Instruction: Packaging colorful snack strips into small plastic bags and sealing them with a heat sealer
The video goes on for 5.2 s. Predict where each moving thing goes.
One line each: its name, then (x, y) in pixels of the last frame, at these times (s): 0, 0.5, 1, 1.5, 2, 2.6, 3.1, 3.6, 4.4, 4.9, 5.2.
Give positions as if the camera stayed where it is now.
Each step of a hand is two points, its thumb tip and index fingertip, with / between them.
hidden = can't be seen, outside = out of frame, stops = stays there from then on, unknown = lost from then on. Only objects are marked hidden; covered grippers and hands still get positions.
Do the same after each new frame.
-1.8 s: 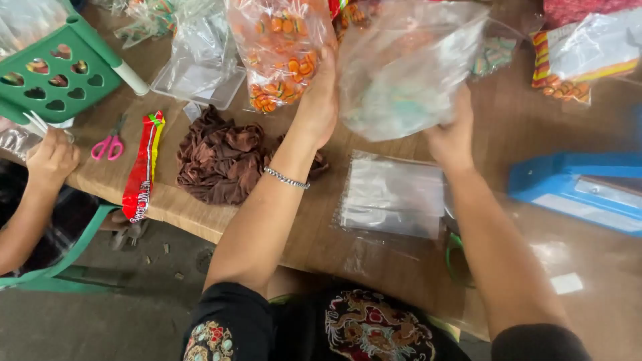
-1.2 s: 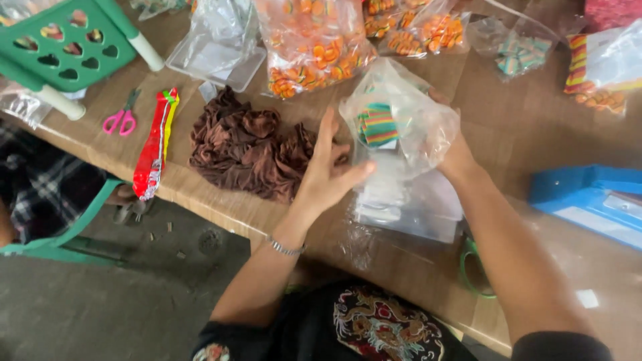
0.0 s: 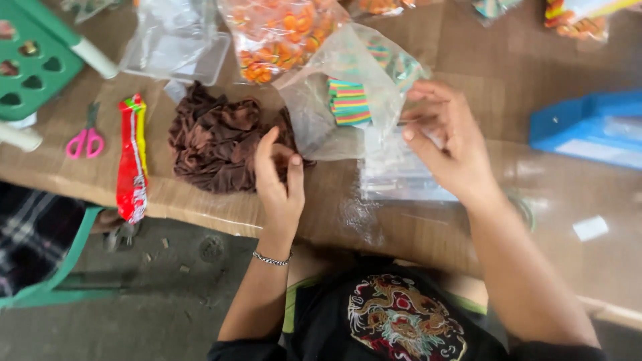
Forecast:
rainbow candy strip: hidden hidden hidden hidden hidden hidden (348, 104) (422, 196) (445, 227) (444, 233) (441, 234)
left hand: (297, 157)/(278, 132) (343, 193)/(346, 186) (334, 182)/(334, 181) (325, 187)/(330, 182) (338, 103)/(346, 94) (338, 104)/(341, 112) (351, 99)/(348, 99) (423, 209)/(430, 202) (452, 253)/(454, 250) (447, 248)/(437, 237) (448, 250)/(429, 220)
right hand: (406, 134)/(421, 84) (438, 183)/(438, 167) (475, 188)/(476, 178) (501, 233)/(513, 204) (501, 224)/(513, 213) (505, 224)/(514, 211) (508, 223)/(516, 211) (467, 233)/(468, 212) (450, 241)/(439, 200) (448, 241)/(445, 215) (447, 243)/(442, 219)

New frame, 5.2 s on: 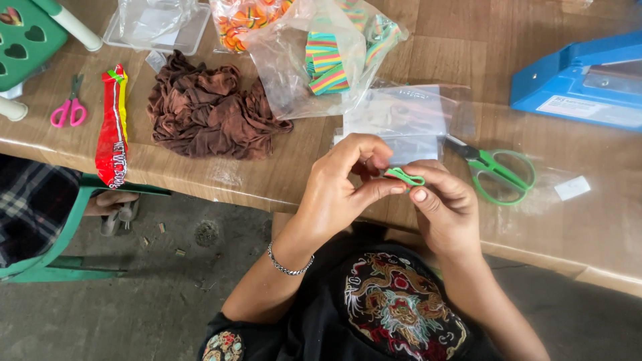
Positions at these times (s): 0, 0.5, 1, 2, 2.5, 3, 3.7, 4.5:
green-handled scissors: (488, 166) (488, 166) (488, 166) (488, 166) (488, 166) (481, 169) (521, 197) (429, 235)
rainbow candy strip: (404, 176) (409, 173) (406, 180) (402, 186) (396, 181) (350, 143) (359, 134) (389, 163)
left hand: (406, 185)/(387, 155) (407, 179)/(402, 165) (406, 187)/(405, 166) (401, 189)/(391, 181) (389, 185)/(390, 177) (338, 150)/(343, 142) (348, 143)/(349, 145) (374, 167)/(380, 163)
right hand: (415, 190)/(410, 167) (419, 187)/(411, 160) (414, 189)/(409, 174) (401, 197)/(401, 187) (406, 195)/(411, 167) (491, 191)/(501, 167) (539, 219)/(507, 195) (453, 264)/(411, 263)

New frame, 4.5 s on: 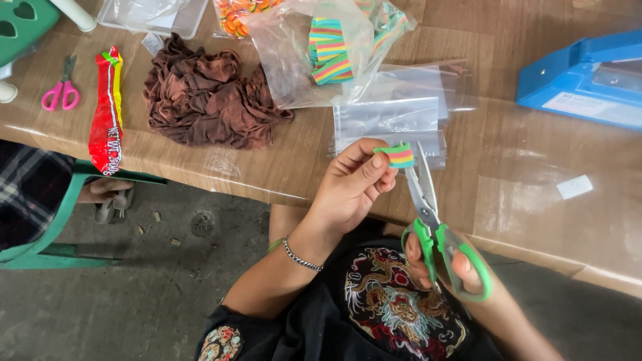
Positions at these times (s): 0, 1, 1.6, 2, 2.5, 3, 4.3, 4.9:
green-handled scissors: (435, 231) (465, 221) (513, 176) (550, 189) stops
rainbow candy strip: (396, 156) (386, 155) (356, 139) (322, 124) (326, 128) (325, 128) (389, 136) (429, 160)
small clear plastic bag: hidden hidden hidden hidden (407, 100) (439, 67) (487, 134) (472, 112)
left hand: (380, 160)/(387, 156) (370, 159)/(375, 153) (352, 143)/(350, 141) (316, 130)/(316, 130) (318, 131)/(317, 131) (319, 132)/(321, 136) (390, 141)/(387, 133) (426, 164)/(435, 152)
right hand: (460, 260)/(414, 257) (471, 250)/(437, 249) (512, 198)/(534, 183) (440, 142)/(442, 124) (423, 103)/(426, 96) (461, 83)/(462, 76) (507, 121)/(532, 144) (469, 148)/(468, 152)

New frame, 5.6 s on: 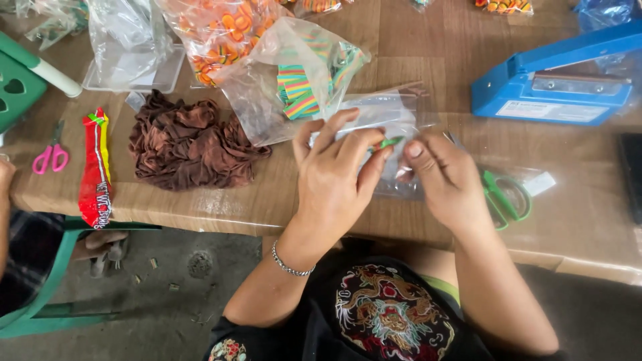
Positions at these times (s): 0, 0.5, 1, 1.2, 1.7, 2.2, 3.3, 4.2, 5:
green-handled scissors: (494, 189) (494, 189) (494, 189) (494, 189) (494, 189) (477, 187) (503, 204) stops
rainbow candy strip: (387, 143) (416, 136) (450, 103) (461, 92) (421, 120) stops
small clear plastic bag: (406, 150) (419, 121) (446, 57) (452, 74) (401, 110) stops
pair of rainbow candy strips: hidden hidden hidden hidden hidden hidden (283, 99) (325, 138) (342, 145)
left hand: (385, 146)/(381, 142) (416, 133)/(414, 136) (440, 67)/(416, 61) (419, 70)/(427, 31) (316, 135)/(318, 120) (279, 116)/(282, 113) (262, 110)/(270, 106) (287, 118)/(287, 110) (342, 154)/(342, 129)
right hand: (411, 146)/(406, 168) (439, 98)/(430, 128) (470, 30)/(479, 76) (452, 40)/(453, 52) (458, 112)/(464, 111) (495, 205)/(503, 203) (505, 188)/(514, 179) (339, 164)/(340, 131) (362, 146)/(359, 150)

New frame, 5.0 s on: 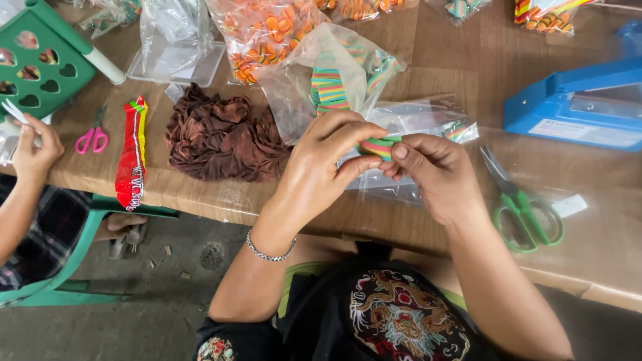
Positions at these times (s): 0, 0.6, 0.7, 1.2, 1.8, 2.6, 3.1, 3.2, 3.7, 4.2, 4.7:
pair of rainbow candy strips: (379, 147) (399, 157) (391, 170) (420, 164) (413, 170) (419, 169) (426, 166) (427, 166) (443, 192) (443, 199) (430, 171)
left hand: (380, 155)/(385, 130) (365, 190)/(359, 178) (343, 200)/(345, 189) (422, 174)/(408, 162) (425, 165)/(399, 165) (424, 202)/(425, 161) (410, 191)/(411, 181) (409, 188)/(406, 182) (406, 204)/(406, 190) (397, 207)/(404, 193) (404, 199)/(401, 176)
right hand: (397, 150)/(392, 154) (437, 129)/(434, 140) (449, 123)/(446, 130) (429, 154)/(431, 151) (433, 153)/(428, 161) (439, 164)/(440, 156) (452, 158)/(456, 144) (455, 155)/(459, 142) (470, 169)/(453, 173) (465, 182)/(453, 179) (467, 160)/(468, 152)

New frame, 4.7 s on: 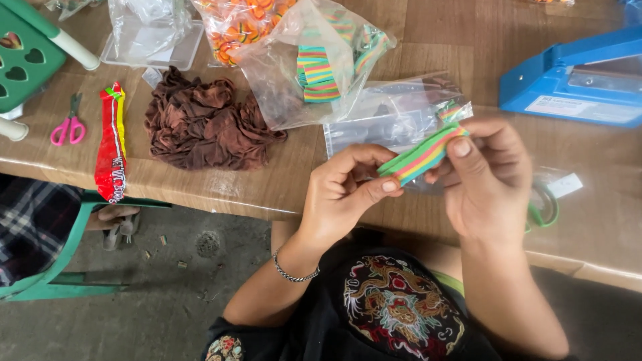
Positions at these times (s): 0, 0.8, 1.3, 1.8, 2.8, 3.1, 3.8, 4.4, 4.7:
pair of rainbow candy strips: (421, 156) (440, 192) (432, 197) (426, 198) (427, 182) (430, 178) (422, 166) (400, 152) (408, 169)
left hand: (394, 187)/(390, 162) (408, 201)/(426, 193) (420, 192)/(424, 173) (414, 191)/(410, 175) (420, 181)/(415, 168) (425, 185)/(414, 179) (412, 162)/(410, 146) (377, 149)/(372, 139) (384, 171)/(380, 157)
right hand: (460, 143)/(460, 134) (438, 172)/(419, 174) (433, 173)/(417, 173) (427, 175)/(415, 163) (444, 178)/(441, 160) (443, 161)/(438, 152) (469, 161)/(433, 138) (422, 214)/(425, 131) (406, 182)/(414, 158)

